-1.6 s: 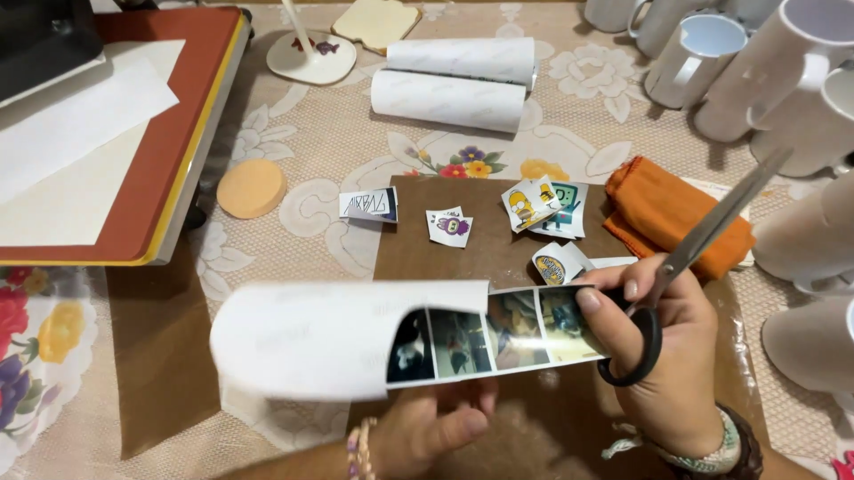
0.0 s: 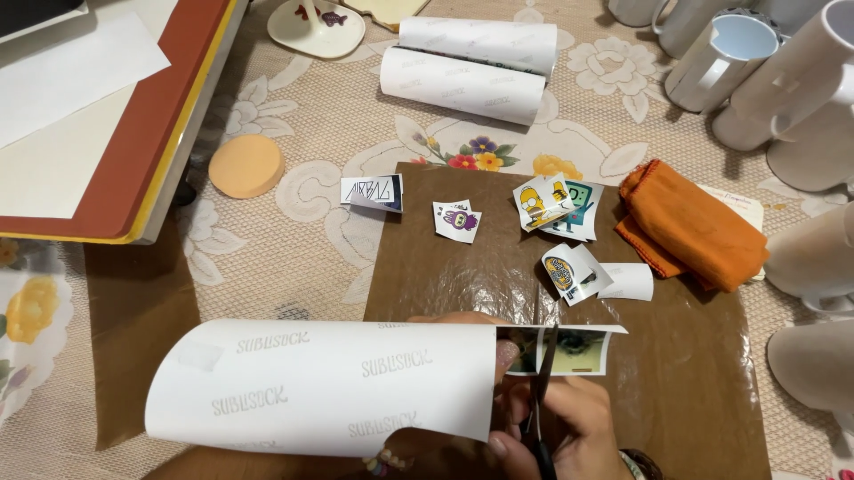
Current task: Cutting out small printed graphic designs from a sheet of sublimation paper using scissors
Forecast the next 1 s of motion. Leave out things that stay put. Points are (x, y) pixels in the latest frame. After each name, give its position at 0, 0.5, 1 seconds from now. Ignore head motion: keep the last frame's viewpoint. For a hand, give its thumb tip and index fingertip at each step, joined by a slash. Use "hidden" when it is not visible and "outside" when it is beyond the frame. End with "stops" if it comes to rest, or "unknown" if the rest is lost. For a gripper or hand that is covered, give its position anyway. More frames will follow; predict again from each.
right hand: (486, 436)/(519, 430) (487, 428)/(522, 432) (486, 418)/(520, 425)

